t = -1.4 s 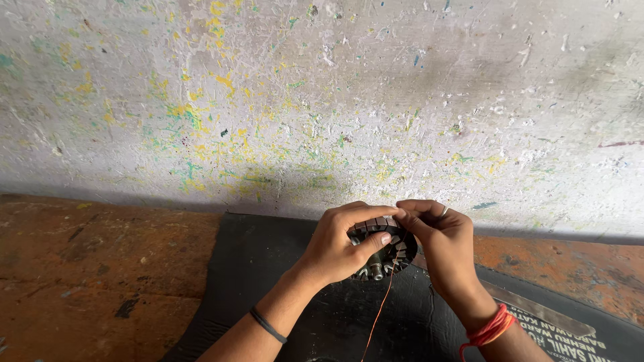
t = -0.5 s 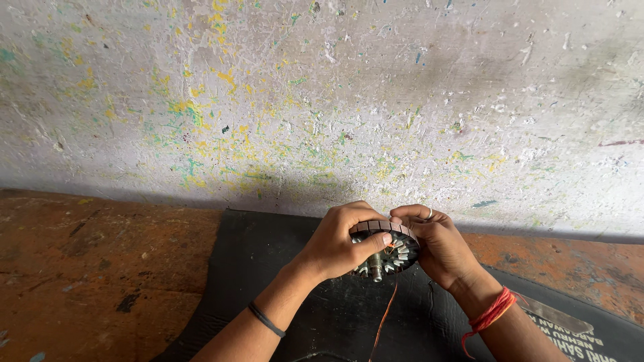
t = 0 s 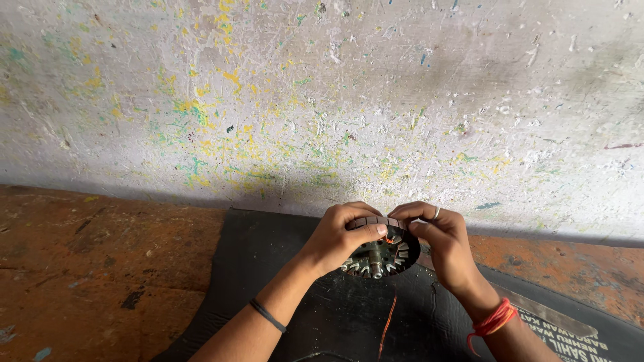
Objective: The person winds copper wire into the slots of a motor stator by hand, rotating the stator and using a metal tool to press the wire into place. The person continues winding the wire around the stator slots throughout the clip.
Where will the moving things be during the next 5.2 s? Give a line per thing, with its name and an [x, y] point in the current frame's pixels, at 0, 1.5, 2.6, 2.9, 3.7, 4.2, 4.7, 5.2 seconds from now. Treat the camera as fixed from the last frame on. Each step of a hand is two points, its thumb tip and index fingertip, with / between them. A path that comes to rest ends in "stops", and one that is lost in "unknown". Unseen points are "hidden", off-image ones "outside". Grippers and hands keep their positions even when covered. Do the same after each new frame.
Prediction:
round slotted motor stator: [380, 247] [357, 235] [362, 234] [360, 234] [368, 240] [371, 243] [366, 239] [361, 238]
thin copper wire: [391, 310] [377, 305] [352, 318] [349, 307] [344, 285] [340, 294] [341, 289] [341, 285]
left hand: [384, 231]/[384, 232] [347, 203]/[356, 211] [363, 213]/[360, 201] [356, 211]/[356, 200] [369, 220]/[372, 211] [377, 232]/[380, 218] [366, 221]/[365, 213] [367, 213]/[360, 212]
right hand: [414, 227]/[395, 218] [379, 235]/[380, 234] [355, 281]/[383, 295] [328, 356]/[338, 353] [389, 224]/[380, 226] [391, 230]/[388, 230] [387, 228]/[395, 210] [373, 245]/[362, 224]

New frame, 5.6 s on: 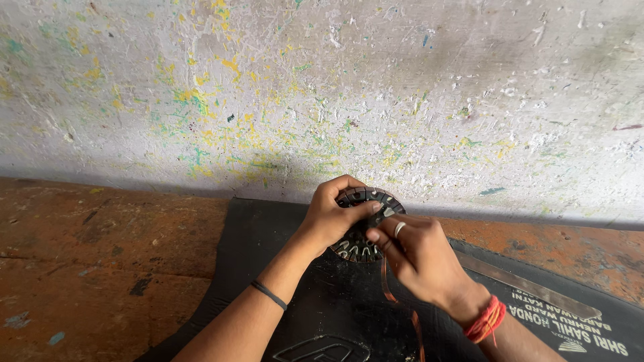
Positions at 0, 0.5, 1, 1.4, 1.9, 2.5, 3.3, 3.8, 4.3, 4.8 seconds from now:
round slotted motor stator: [367, 224] [368, 223] [366, 220] [372, 225] [375, 226] [385, 234] [393, 237] [387, 233] [376, 227] [367, 222]
thin copper wire: [386, 287] [342, 284] [342, 254] [337, 264] [393, 318] [438, 259] [452, 238] [461, 279] [437, 260] [417, 274]
left hand: [380, 207]/[370, 198] [376, 203]/[367, 194] [354, 184]/[359, 195] [359, 195]/[373, 198] [388, 216]/[380, 199] [398, 239]/[400, 206] [401, 230]/[410, 217] [389, 228]/[393, 217] [374, 214]/[379, 209] [359, 197]/[367, 207]
right hand: [372, 234]/[382, 238] outside/[348, 359] [372, 274]/[363, 267] [384, 236]/[369, 221] [379, 264]/[370, 253] [405, 200]/[405, 190] [412, 195]/[419, 198] [419, 197]/[416, 195] [406, 206]/[407, 198] [387, 235]/[386, 229]

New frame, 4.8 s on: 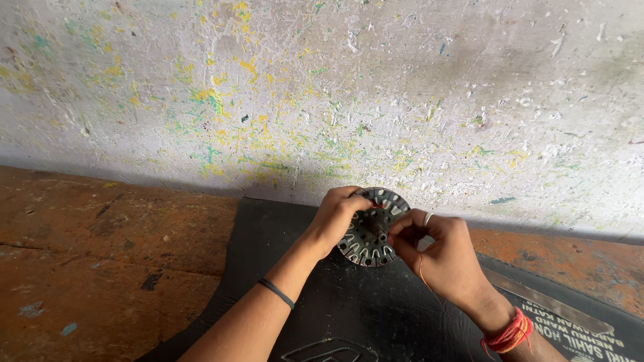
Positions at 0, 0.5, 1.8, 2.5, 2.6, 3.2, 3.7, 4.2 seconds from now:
round slotted motor stator: [374, 226] [371, 224] [369, 223] [376, 227] [376, 227] [383, 231] [382, 232] [389, 235]
thin copper wire: [425, 280] [400, 314] [343, 307] [346, 286] [348, 287] [333, 309] [423, 299] [432, 299]
left hand: [367, 201]/[374, 211] [366, 200]/[371, 205] [367, 197]/[370, 189] [382, 207]/[382, 193] [385, 210]/[384, 193] [395, 222]/[390, 208] [394, 227]/[398, 204] [403, 226]/[405, 211]
right hand: [394, 240]/[394, 234] [383, 269]/[386, 270] [371, 291]/[344, 274] [371, 254]/[371, 237] [374, 255]/[371, 238] [367, 271]/[375, 275] [404, 233]/[403, 230] [415, 207]/[420, 205]

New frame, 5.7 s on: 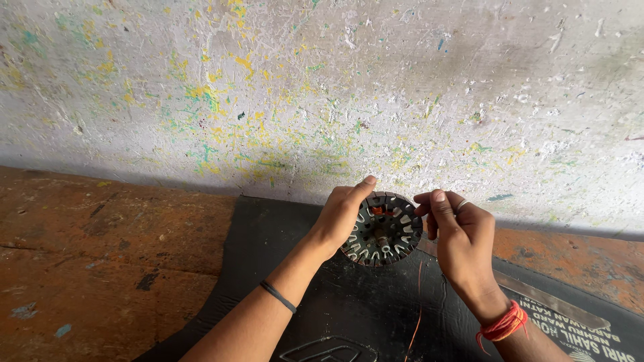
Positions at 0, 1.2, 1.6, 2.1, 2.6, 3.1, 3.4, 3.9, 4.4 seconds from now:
thin copper wire: [420, 297] [374, 295] [354, 274] [352, 288] [354, 308] [355, 319] [394, 300] [436, 341] [445, 270]
left hand: [372, 178]/[349, 211] [375, 200]/[373, 199] [377, 202]/[375, 192] [378, 204]/[376, 194] [368, 206]/[381, 201] [388, 218]/[383, 196] [384, 224]/[387, 198] [392, 215]/[397, 204] [396, 229]/[402, 214]
right hand: [437, 193]/[418, 199] [379, 248]/[403, 263] [353, 313]/[373, 318] outside [386, 238]/[373, 220] [364, 282]/[362, 276] [386, 240]/[383, 233] [413, 203]/[420, 202] [416, 204]/[420, 200]

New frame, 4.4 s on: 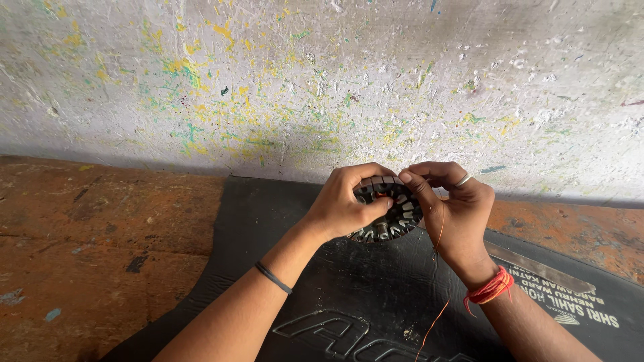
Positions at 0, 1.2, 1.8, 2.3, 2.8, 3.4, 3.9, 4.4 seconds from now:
round slotted motor stator: [383, 209] [371, 202] [365, 197] [363, 200] [363, 200] [365, 205] [375, 207] [381, 209]
thin copper wire: [439, 241] [404, 243] [339, 296] [336, 261] [317, 276] [345, 247] [325, 254] [331, 311]
left hand: [388, 203]/[394, 187] [363, 165]/[360, 192] [364, 172]/[364, 177] [365, 176]/[364, 165] [366, 175]/[364, 167] [364, 175]/[373, 172] [380, 191]/[386, 178] [388, 201]/[393, 185]
right hand: [409, 176]/[413, 171] [407, 180]/[406, 177] [374, 242]/[363, 241] [333, 332]/[332, 336] [363, 238]/[390, 252] [379, 211]/[368, 190] [368, 231]/[372, 231] [345, 295]/[356, 289]

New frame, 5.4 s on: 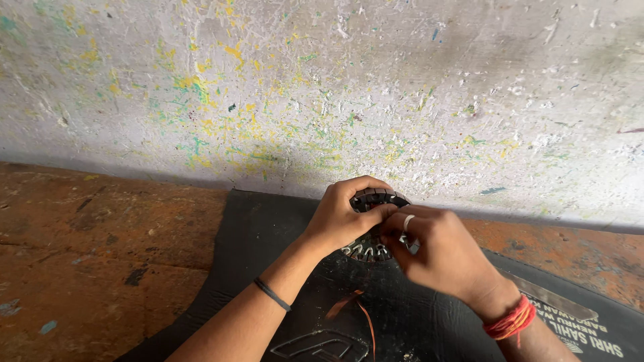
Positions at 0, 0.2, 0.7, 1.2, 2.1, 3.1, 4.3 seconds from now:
round slotted motor stator: [376, 225] [379, 227] [387, 231] [390, 231] [370, 221] stops
thin copper wire: [364, 312] [368, 305] [395, 289] [410, 296] [392, 288] [333, 294] [347, 271]
left hand: [389, 211]/[391, 196] [388, 219]/[396, 198] [402, 227]/[402, 210] [397, 223]/[402, 191] [371, 192]/[379, 202] [378, 199]/[371, 195] [379, 203]/[377, 199]
right hand: [391, 244]/[385, 234] [396, 234]/[385, 226] [404, 202]/[405, 197] [413, 192]/[411, 192] [398, 210]/[393, 212] [333, 346]/[334, 350] [378, 227]/[384, 231]

